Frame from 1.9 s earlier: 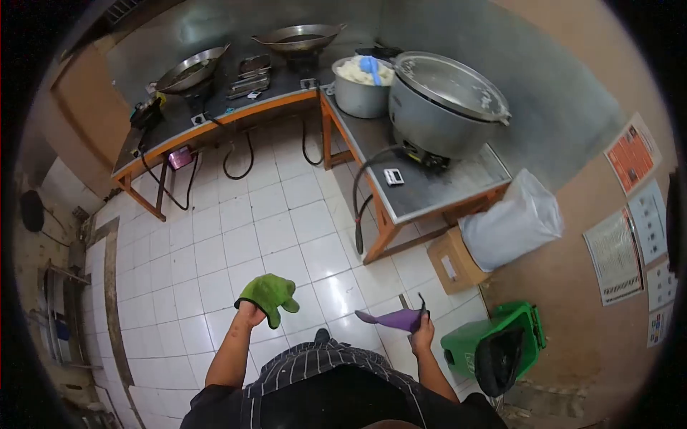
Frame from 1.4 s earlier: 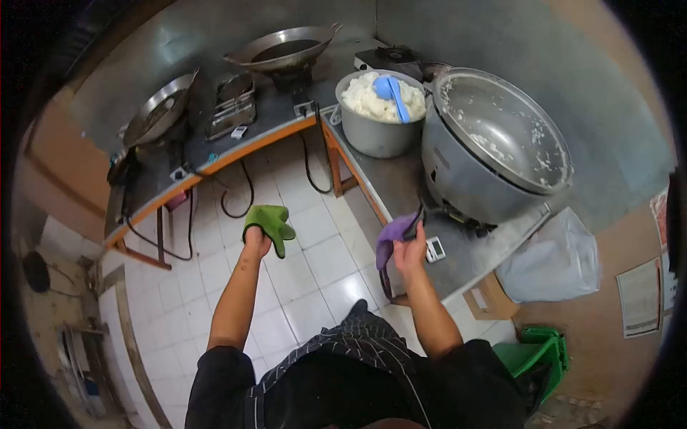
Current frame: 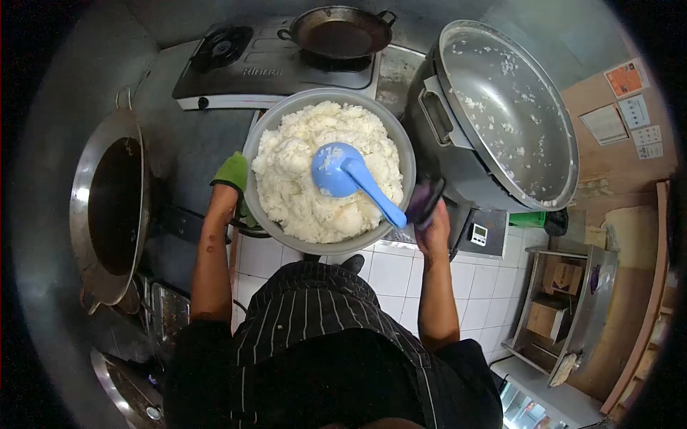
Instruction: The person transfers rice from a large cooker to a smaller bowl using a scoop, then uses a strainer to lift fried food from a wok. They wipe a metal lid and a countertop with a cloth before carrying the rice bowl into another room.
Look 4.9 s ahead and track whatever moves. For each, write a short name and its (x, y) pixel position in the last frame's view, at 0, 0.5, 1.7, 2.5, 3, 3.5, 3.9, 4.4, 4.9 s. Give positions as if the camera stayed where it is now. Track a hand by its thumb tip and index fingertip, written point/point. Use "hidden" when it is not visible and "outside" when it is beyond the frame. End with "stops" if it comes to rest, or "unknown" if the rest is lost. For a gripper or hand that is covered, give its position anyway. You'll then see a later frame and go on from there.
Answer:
grey pot of cooked rice with blue scoop: (328, 172) (327, 173) (349, 237) (354, 250) (341, 240) (278, 270) (258, 281) (242, 293) (244, 290)
purple oven mitt: (424, 203) (405, 174) (399, 320) (370, 348) (371, 339) (338, 343) (338, 344) (318, 363) (326, 365)
green and black oven mitt: (233, 180) (240, 161) (285, 149) (347, 125) (303, 136) (202, 195) (174, 220) (154, 235) (147, 242)
left hand: (241, 157)/(246, 157) (253, 148)/(254, 154) (301, 132)/(320, 148) (375, 132)/(378, 156) (314, 148)/(329, 143) (212, 202)/(225, 194) (188, 224)/(189, 220) (169, 230)/(175, 231) (159, 238)/(169, 235)
right hand: (431, 198)/(423, 193) (403, 163)/(402, 170) (417, 319)/(398, 303) (390, 351)/(376, 335) (394, 345)/(387, 325) (342, 341)/(346, 332) (346, 342)/(346, 330) (344, 359)/(341, 355) (333, 362)/(340, 351)

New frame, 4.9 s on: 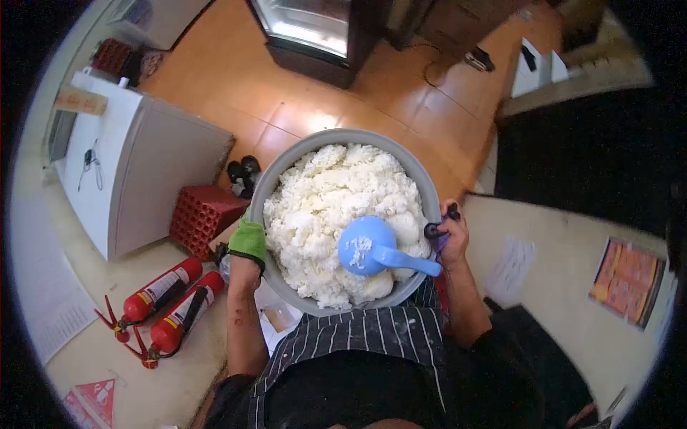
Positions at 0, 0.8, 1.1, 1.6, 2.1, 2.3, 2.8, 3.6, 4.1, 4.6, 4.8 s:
grey pot of cooked rice with blue scoop: (346, 222) (349, 225) (359, 226) (360, 237) (363, 239) (363, 242) (368, 263) (501, 129) (541, 75) (547, 81) (550, 82)
purple oven mitt: (440, 232) (449, 242) (454, 234) (448, 239) (448, 246) (447, 245) (450, 275) (555, 187) (594, 129) (600, 90) (601, 74)
green and black oven mitt: (248, 241) (243, 240) (253, 248) (261, 260) (265, 252) (265, 255) (269, 265) (432, 69) (480, 22) (490, 73) (495, 89)
left hand: (257, 229)/(262, 223) (242, 220)/(260, 211) (251, 228)/(267, 215) (259, 240)/(280, 229) (260, 240)/(270, 227) (263, 246)/(278, 231) (263, 261)/(278, 240) (456, 63)/(454, 74) (495, 20)/(488, 22) (499, 68)/(492, 63) (501, 87)/(496, 82)
right hand: (444, 225)/(443, 215) (451, 239)/(452, 236) (458, 229)/(456, 222) (453, 232)/(451, 227) (455, 238)/(452, 233) (456, 239)/(452, 233) (457, 272)/(458, 268) (563, 181)/(562, 182) (594, 122)/(594, 125) (600, 88)/(599, 84) (603, 73)/(598, 65)

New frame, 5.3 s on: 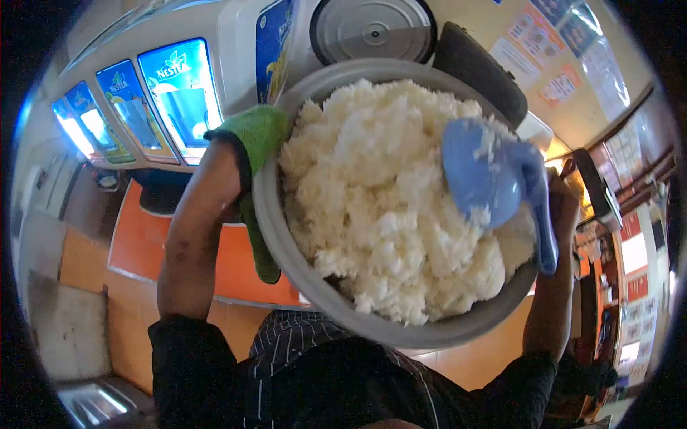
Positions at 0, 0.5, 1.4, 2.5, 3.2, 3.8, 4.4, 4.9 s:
grey pot of cooked rice with blue scoop: (397, 202) (387, 157) (384, 155) (381, 150) (387, 156) stops
purple oven mitt: (533, 220) (508, 137) (492, 137) (479, 144) (513, 157) (591, 214) outside hidden
green and black oven mitt: (253, 145) (266, 127) (268, 151) (260, 157) hidden hidden hidden outside
left hand: (282, 150)/(288, 142) (290, 112)/(292, 109) (284, 126)/(283, 133) (270, 155)/(262, 135) unknown
right hand: (541, 178)/(538, 184) (501, 144)/(497, 144) (487, 132)/(480, 131) (474, 137)/(470, 135) (516, 138)/(511, 135) (635, 200)/(629, 201) (519, 392)/(498, 396) (81, 396)/(90, 412)

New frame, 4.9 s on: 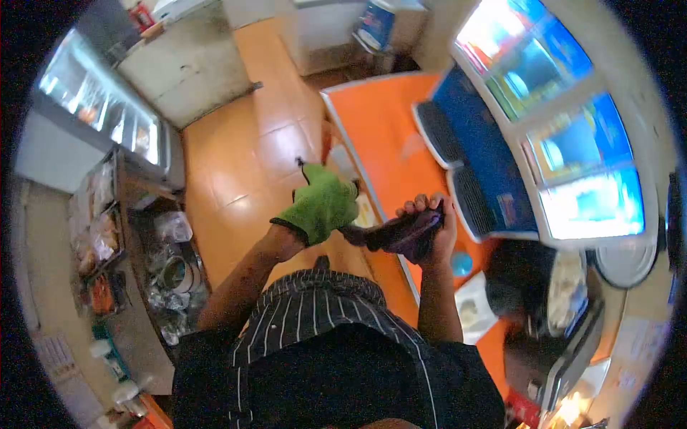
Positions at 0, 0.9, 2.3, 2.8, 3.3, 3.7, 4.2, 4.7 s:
purple oven mitt: (403, 233) (224, 19) outside outside outside (145, 2) hidden hidden
green and black oven mitt: (320, 206) (166, 63) (191, 15) (191, 15) hidden hidden hidden hidden
left hand: (327, 228)/(335, 208) (166, 49)/(169, 52) outside outside (148, 18)/(149, 20) (118, 36)/(120, 37) (86, 60)/(86, 62) (83, 56)/(83, 58)
right hand: (449, 200)/(431, 207) (225, 25)/(232, 28) outside outside outside (137, 14)/(136, 14) (139, 35)/(141, 36) (111, 41)/(112, 42)

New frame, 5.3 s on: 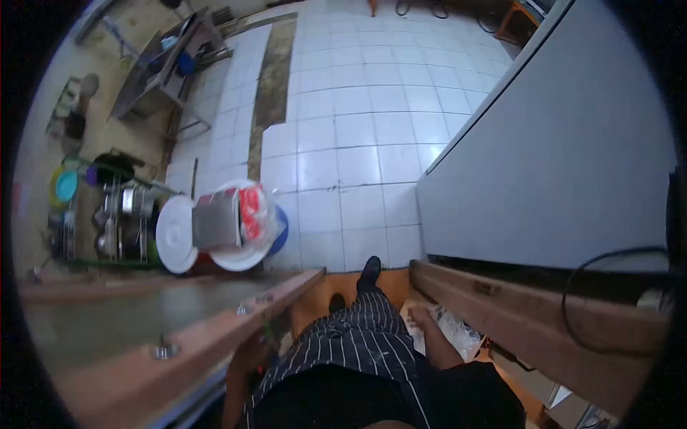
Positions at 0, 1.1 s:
left hand: (272, 339)/(269, 328) (328, 55)/(327, 61)
right hand: (410, 305)/(411, 307) (455, 86)/(457, 91)

